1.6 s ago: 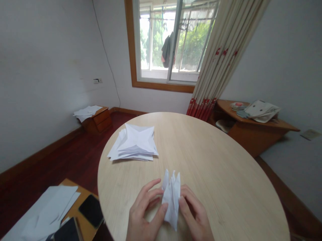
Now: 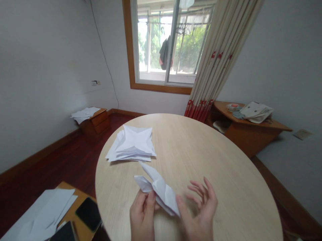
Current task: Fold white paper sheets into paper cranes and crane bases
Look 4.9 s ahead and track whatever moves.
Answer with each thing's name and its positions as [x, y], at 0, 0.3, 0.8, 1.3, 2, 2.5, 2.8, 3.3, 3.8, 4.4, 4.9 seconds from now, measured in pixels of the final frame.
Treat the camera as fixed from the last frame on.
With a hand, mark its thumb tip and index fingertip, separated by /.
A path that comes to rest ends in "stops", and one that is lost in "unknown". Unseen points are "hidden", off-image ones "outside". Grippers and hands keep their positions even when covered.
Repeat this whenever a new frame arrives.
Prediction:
creased white origami paper sheet: [159, 190] [165, 197] [169, 200] [166, 191] [170, 202] [173, 208] [173, 202] [173, 202] [180, 207] [180, 201] [174, 193]
left hand: [154, 192]/[158, 199] [162, 192]/[165, 196] [164, 195]/[159, 187] [159, 195]/[161, 187] [163, 207]/[170, 197] [167, 221]/[171, 206] [165, 198]/[162, 185] [167, 206]/[162, 198] [160, 211]/[171, 225] [169, 214]/[164, 201] [165, 195]/[168, 200]
right hand: [183, 194]/[203, 180] [165, 208]/[163, 211] [173, 195]/[175, 189] [170, 195]/[173, 181] [174, 196]/[174, 184] [178, 197]/[175, 187] [182, 195]/[176, 181] [183, 199]/[176, 185] [187, 195]/[176, 183] [212, 229]/[180, 179] [181, 193]/[185, 176]

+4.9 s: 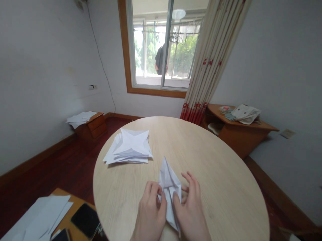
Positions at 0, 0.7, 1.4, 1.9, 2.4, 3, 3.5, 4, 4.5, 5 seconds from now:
creased white origami paper sheet: [170, 191] [170, 190] [174, 202] [178, 202] [172, 186] [129, 148] [132, 139] stops
left hand: [162, 193]/[165, 197] [162, 191]/[167, 193] [150, 195]/[158, 186] [173, 224]/[170, 195] [156, 182]/[158, 164] [127, 147]/[125, 141] [126, 132]/[122, 116] [158, 197]/[161, 177] [159, 203]/[163, 185] [158, 202]/[163, 185]
right hand: [177, 190]/[180, 174] [169, 192]/[169, 172] [183, 185]/[177, 171] [189, 222]/[183, 195] [174, 204]/[171, 183] [131, 152]/[132, 145] [176, 145]/[173, 131] [179, 203]/[178, 183] [174, 209]/[174, 188] [174, 209]/[175, 188]

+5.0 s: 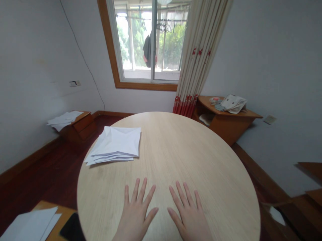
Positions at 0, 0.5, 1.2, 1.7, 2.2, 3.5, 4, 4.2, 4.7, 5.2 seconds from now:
creased white origami paper sheet: [118, 141] [118, 141] [118, 141] [121, 142] [121, 142] [166, 152] [166, 156] [165, 157] [166, 161] [167, 163]
left hand: [152, 203]/[156, 185] [153, 204]/[156, 186] [135, 162]/[138, 155] [104, 141]/[103, 136] [103, 145]/[103, 143] [148, 153]/[152, 149] [147, 161]/[157, 157] [147, 168]/[161, 160] [163, 186]/[162, 162] [159, 188]/[164, 165]
right hand: [169, 208]/[169, 187] [169, 208]/[169, 187] [160, 172]/[158, 165] [142, 142]/[139, 146] [139, 149]/[139, 153] [186, 157]/[187, 162] [186, 166]/[181, 160] [187, 174]/[170, 156] [176, 180]/[172, 161] [180, 193]/[171, 164]

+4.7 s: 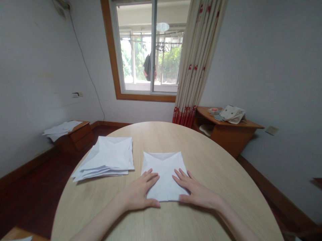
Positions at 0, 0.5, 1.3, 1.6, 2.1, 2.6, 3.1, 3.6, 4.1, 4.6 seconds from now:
creased white origami paper sheet: [165, 175] [165, 179] [168, 173] [168, 174] [168, 181] [164, 179] [164, 182] [164, 181] [163, 181] [166, 182]
left hand: [161, 208]/[160, 177] [156, 212]/[163, 180] [150, 187]/[155, 188] [150, 178]/[150, 173] [150, 173]/[149, 160] [162, 186]/[163, 171] [162, 188]/[161, 173] [163, 189]/[161, 173] [162, 192]/[162, 174] [154, 196]/[158, 176]
right hand: [176, 200]/[172, 176] [182, 218]/[171, 180] unknown

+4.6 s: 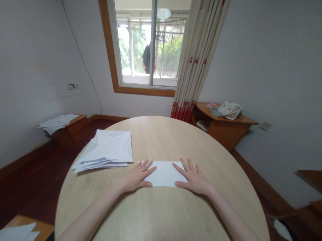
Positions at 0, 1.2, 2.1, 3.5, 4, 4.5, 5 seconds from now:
creased white origami paper sheet: [164, 173] [162, 173] [163, 176] [165, 173] [166, 179] [171, 186] [166, 184]
left hand: [152, 186]/[157, 168] [142, 185]/[150, 163] [161, 183]/[160, 165] [163, 186]/[161, 159] [146, 172]/[152, 161] [153, 171]/[156, 166] [153, 178]/[156, 168]
right hand: [173, 183]/[174, 164] [182, 178]/[179, 164] [170, 179]/[167, 161] [190, 174]/[180, 164] [200, 165]/[181, 164] [166, 191]/[159, 181] [165, 188]/[159, 177]

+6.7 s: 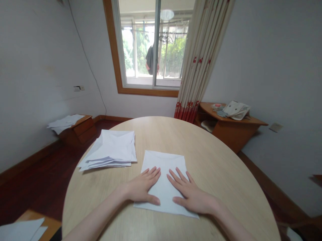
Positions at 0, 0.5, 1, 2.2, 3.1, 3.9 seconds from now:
creased white origami paper sheet: [165, 181] [164, 181] [164, 174] [168, 170] [170, 172] [165, 164]
left hand: [159, 205]/[163, 173] [155, 224]/[163, 175] [150, 196]/[156, 197] [152, 163]/[153, 167] [156, 170]/[158, 157] [160, 187]/[152, 149]
right hand: [173, 199]/[167, 176] [172, 204]/[166, 177] [171, 194]/[166, 179] [185, 177]/[180, 164] [189, 164]/[187, 154] [183, 171]/[181, 173]

